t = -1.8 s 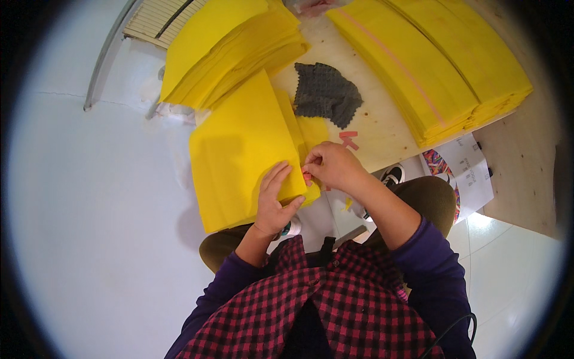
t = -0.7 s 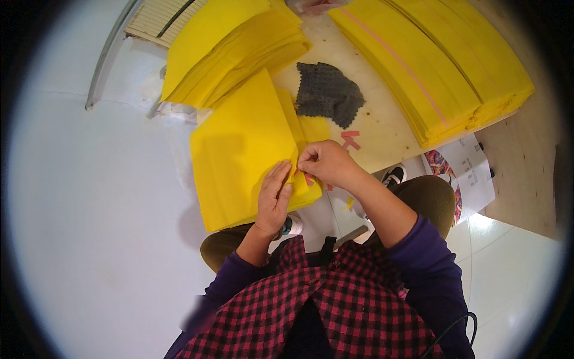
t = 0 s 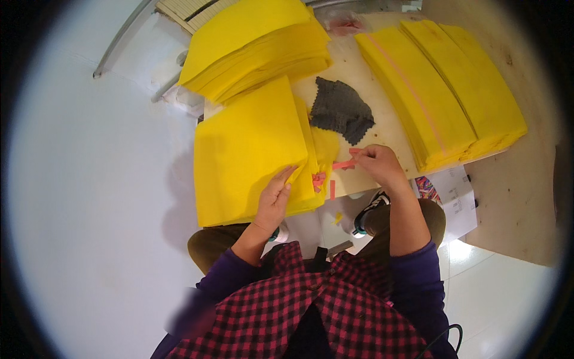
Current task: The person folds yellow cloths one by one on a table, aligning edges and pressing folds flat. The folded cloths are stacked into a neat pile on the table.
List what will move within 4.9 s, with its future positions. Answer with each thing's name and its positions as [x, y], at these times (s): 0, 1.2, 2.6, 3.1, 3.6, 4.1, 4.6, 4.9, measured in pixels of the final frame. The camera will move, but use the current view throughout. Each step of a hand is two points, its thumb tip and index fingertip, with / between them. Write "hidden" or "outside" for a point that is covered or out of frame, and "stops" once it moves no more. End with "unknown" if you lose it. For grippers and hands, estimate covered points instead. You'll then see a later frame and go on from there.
left hand: [290, 185]/[294, 169] [266, 201]/[263, 181] [203, 186]/[209, 182] [205, 174]/[206, 174] [205, 178]/[207, 179] stops
right hand: [354, 158]/[355, 161] [310, 164]/[307, 159] [321, 142]/[320, 135] [321, 134]/[322, 135] [320, 131]/[324, 133] [314, 132]/[319, 130] [314, 131]/[324, 129] [316, 131]/[326, 129]

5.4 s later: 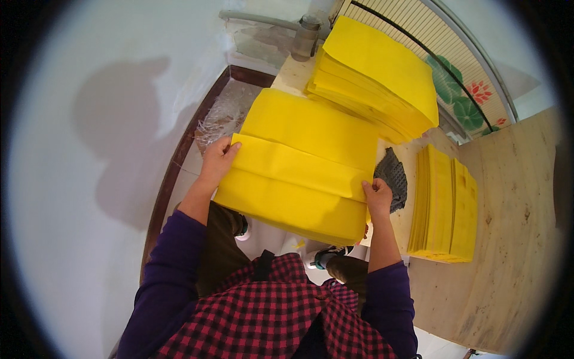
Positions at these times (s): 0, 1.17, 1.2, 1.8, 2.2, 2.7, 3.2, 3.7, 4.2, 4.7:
left hand: [238, 146]/[236, 146] [242, 145]/[236, 145] [242, 145]/[236, 145] [243, 145]/[238, 145] [319, 194]/[321, 169] [259, 151]/[249, 127] [293, 192]/[297, 170] [258, 166]/[247, 141] [233, 166]/[237, 164] [227, 146]/[234, 146]
right hand: [365, 182]/[367, 186] [306, 177]/[321, 153] [287, 178]/[302, 151] [329, 178]/[354, 165] unknown

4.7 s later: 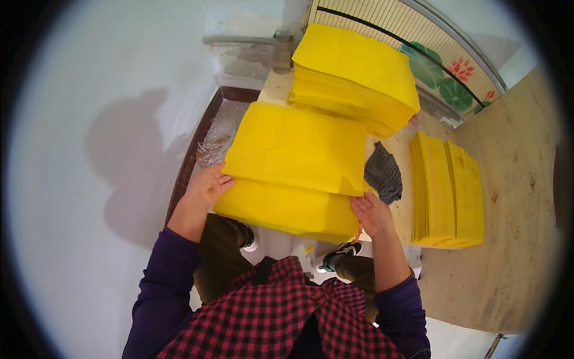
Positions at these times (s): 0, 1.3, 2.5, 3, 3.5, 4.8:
bunch of yellow cloth sheets: [298, 150] [291, 163] [291, 161] [289, 170] [287, 178] [291, 181]
left hand: [222, 162]/[229, 161] [237, 141]/[238, 135] [232, 135]/[235, 133] [229, 147]/[231, 143] [218, 161]/[223, 158] [265, 176]/[265, 157]
right hand: [369, 190]/[360, 190] [352, 159]/[351, 159] [358, 153]/[356, 152] [358, 166]/[358, 163] [354, 180]/[353, 180] [377, 176]/[372, 167]

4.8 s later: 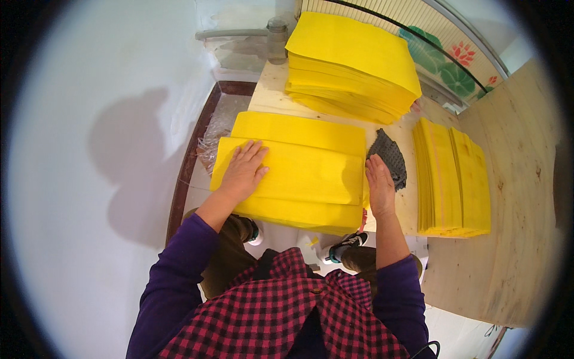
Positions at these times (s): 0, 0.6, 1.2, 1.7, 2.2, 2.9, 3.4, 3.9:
bunch of yellow cloth sheets: [291, 172] [289, 172] [290, 172] [286, 172] [274, 171] stops
left hand: [265, 169]/[264, 149] [267, 170]/[265, 151] [265, 172]/[263, 153] [263, 175]/[262, 153] [246, 185]/[243, 167] [215, 177]/[220, 181] [219, 172]/[220, 174] [219, 171]/[220, 173]
right hand: [380, 165]/[374, 156] [369, 160]/[362, 153] [381, 165]/[377, 159] [344, 173]/[348, 156] [308, 175]/[315, 150] stops

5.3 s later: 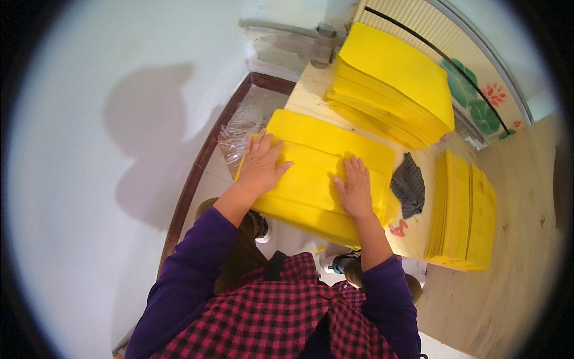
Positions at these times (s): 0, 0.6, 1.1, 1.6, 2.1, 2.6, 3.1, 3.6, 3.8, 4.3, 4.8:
bunch of yellow cloth sheets: [309, 178] [312, 179] [315, 180] [313, 181] [318, 180] [318, 180] [308, 176] [311, 176] [308, 175] [301, 167] [389, 86]
right hand: [335, 180]/[347, 161] [332, 179]/[346, 159] [301, 193]/[319, 165] [318, 179]/[344, 160] [347, 182]/[373, 170] [349, 183]/[375, 170] [311, 174]/[335, 155] [352, 177]/[369, 159] [330, 166]/[335, 149] [314, 159]/[318, 146] [402, 131]/[409, 115]

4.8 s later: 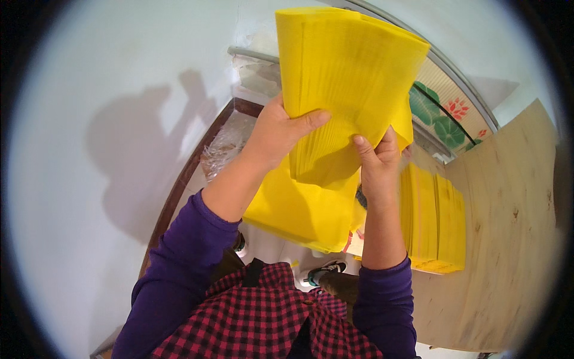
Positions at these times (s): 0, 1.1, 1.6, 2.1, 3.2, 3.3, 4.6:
bunch of yellow cloth sheets: [341, 103] [351, 131] [411, 196] [428, 212] [424, 221] stops
left hand: [322, 118]/[324, 96] [346, 161]/[345, 143] [404, 202]/[402, 189] [423, 203]/[420, 200] [419, 199]/[415, 189] [418, 198]/[412, 188] [396, 201]/[390, 195]
right hand: [353, 137]/[359, 125] [356, 178]/[356, 170] [399, 256]/[404, 246] [427, 254]/[431, 252] [423, 257]/[425, 257] [423, 258]/[424, 258] [392, 269]/[389, 276]

